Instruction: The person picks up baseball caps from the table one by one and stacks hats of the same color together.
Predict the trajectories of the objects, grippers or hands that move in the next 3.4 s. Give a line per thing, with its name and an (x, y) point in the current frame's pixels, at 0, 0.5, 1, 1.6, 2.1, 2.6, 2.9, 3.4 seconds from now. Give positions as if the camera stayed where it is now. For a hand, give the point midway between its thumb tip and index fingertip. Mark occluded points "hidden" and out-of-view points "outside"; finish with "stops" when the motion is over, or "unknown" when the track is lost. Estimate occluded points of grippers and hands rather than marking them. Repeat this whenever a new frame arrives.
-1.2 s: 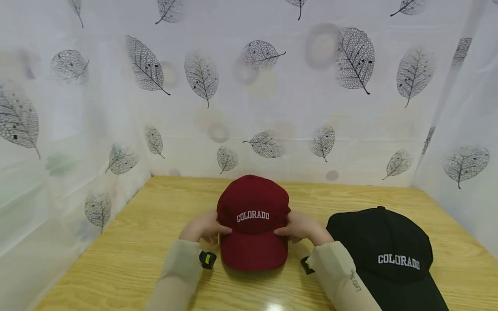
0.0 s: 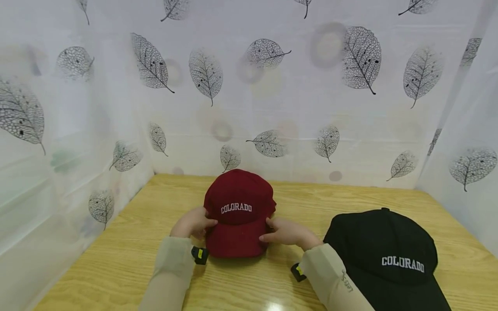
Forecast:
left hand: (214, 225) (214, 224) (237, 222) (254, 232) stops
right hand: (263, 229) (263, 227) (276, 222) (333, 228) (390, 234) (421, 265) (420, 266) unknown

